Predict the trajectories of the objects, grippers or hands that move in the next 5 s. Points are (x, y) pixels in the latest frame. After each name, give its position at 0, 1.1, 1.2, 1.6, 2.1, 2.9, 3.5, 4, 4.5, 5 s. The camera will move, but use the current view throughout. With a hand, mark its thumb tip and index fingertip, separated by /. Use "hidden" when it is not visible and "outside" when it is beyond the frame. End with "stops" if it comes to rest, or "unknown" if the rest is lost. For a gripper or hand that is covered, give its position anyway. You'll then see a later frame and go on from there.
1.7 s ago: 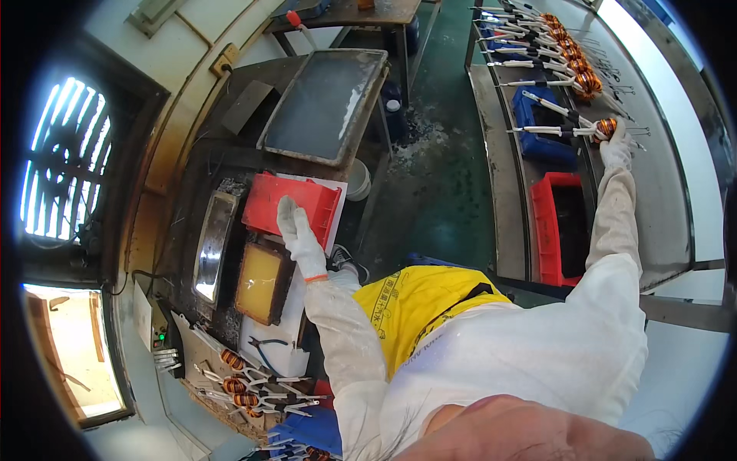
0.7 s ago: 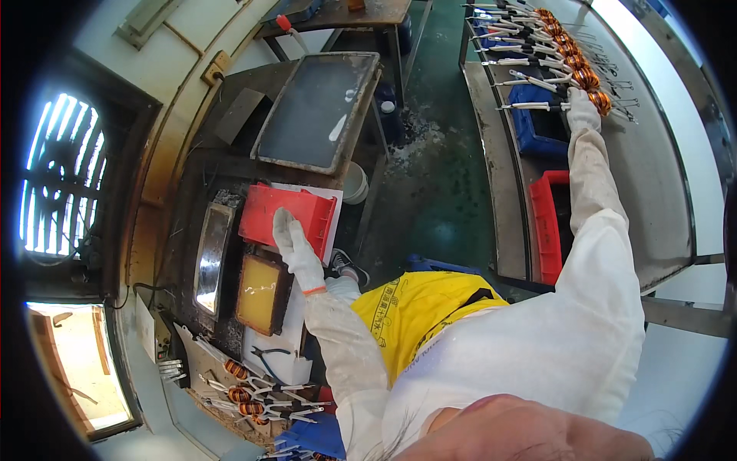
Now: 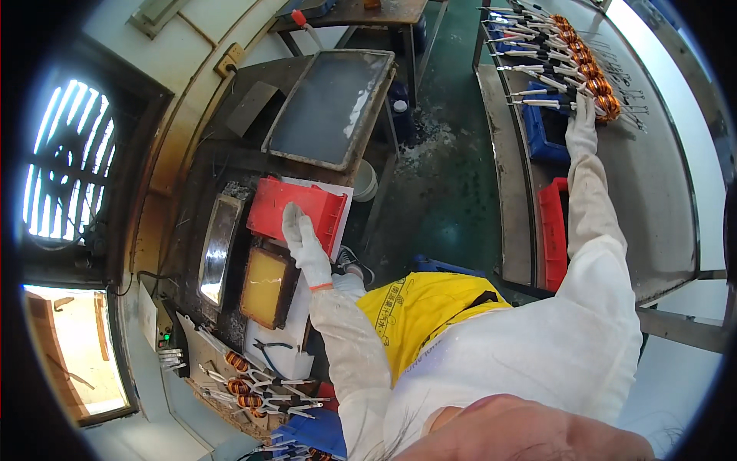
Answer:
copper toroidal coil with white leads: (249, 401) (249, 401) (249, 401) (249, 401) (247, 397) (243, 406) (246, 307) (281, 203) stops
left hand: (302, 219)/(291, 207) (286, 335)/(284, 328) (287, 343)/(286, 337) (268, 386)/(266, 388) (253, 385)/(253, 400) (248, 394)/(254, 410) (264, 301)/(243, 300) (302, 200)/(279, 200) (297, 211)/(262, 198) (299, 210)/(264, 198)
right hand: (572, 115)/(577, 93) (461, 248)/(460, 242) (464, 244)/(463, 239) (465, 248)/(464, 241) (463, 246)/(464, 238) (463, 247)/(464, 240) (458, 254)/(458, 248) (469, 256)/(470, 250) (345, 213)/(345, 215) (338, 216)/(335, 220)

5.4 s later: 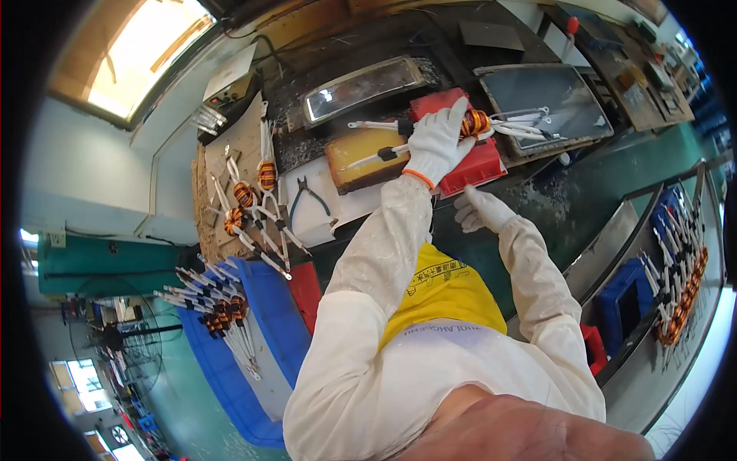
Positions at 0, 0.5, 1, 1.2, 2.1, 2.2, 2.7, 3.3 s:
copper toroidal coil with white leads: (473, 124) (455, 129) (452, 128) (453, 127) (453, 127) (453, 128) (453, 128) (455, 117)
left hand: (469, 142)/(457, 102) (424, 140)/(421, 118) (422, 137)/(419, 132) (426, 139)/(422, 133) (426, 143)/(423, 136) (426, 144)/(424, 137) (425, 145)/(423, 134) (432, 121)/(430, 114)
right hand: (465, 188)/(458, 201) (450, 114)/(452, 107) (453, 110)/(454, 112) (455, 109)/(455, 110) (455, 109)/(455, 110) (455, 109)/(455, 111) (451, 118)/(456, 110) (454, 134)/(452, 100)

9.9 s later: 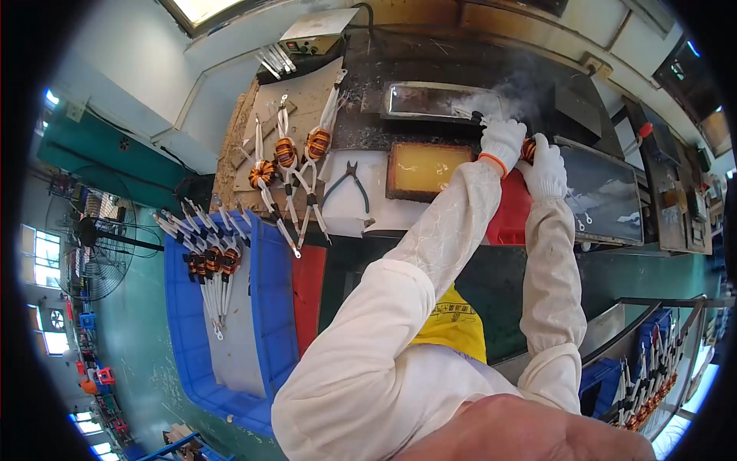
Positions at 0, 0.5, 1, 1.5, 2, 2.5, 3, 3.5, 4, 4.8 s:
copper toroidal coil with white leads: (530, 150) (534, 164) (541, 175) (562, 216) (560, 222) (558, 219) (558, 211) stops
left hand: (515, 139)/(516, 133) (521, 152)/(521, 146) (530, 159)/(531, 157) (572, 186)/(573, 187) (572, 200)/(591, 194) (567, 205)/(577, 202) (572, 182)/(564, 172) (570, 188)/(564, 174) (541, 199)/(534, 180) (535, 207)/(538, 186)
right hand: (520, 163)/(537, 139) (524, 177)/(542, 154) (531, 186)/(553, 165) (545, 213)/(573, 208) stops

